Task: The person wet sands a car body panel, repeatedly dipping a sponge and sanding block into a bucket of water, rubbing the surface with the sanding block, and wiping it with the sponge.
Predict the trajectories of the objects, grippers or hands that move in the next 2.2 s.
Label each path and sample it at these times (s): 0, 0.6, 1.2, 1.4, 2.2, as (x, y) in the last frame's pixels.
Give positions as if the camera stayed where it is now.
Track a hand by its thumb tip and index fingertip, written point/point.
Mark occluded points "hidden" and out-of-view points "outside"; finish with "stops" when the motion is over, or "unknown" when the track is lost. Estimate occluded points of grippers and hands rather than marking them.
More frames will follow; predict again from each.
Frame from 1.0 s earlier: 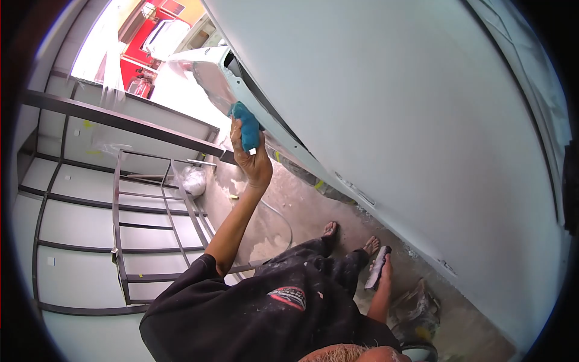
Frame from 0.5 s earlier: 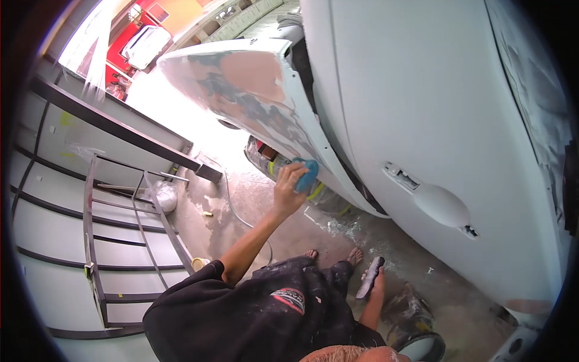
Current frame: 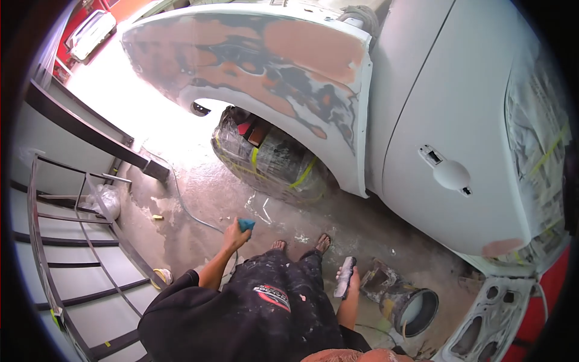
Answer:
blue sponge: (245, 224) (247, 238) (331, 267) (368, 285) (404, 306)
sanding block with gray sandpaper: (345, 277) (346, 307) (356, 333) (354, 339) (316, 354)
left hand: (249, 230)/(240, 222) (250, 242)/(242, 235) (333, 262)/(330, 259) (373, 276)/(370, 275) (403, 304)/(405, 302)
right hand: (356, 266)/(344, 265) (361, 299)/(349, 294) (369, 327)/(359, 324) (369, 331)/(361, 328) (327, 353)/(322, 345)

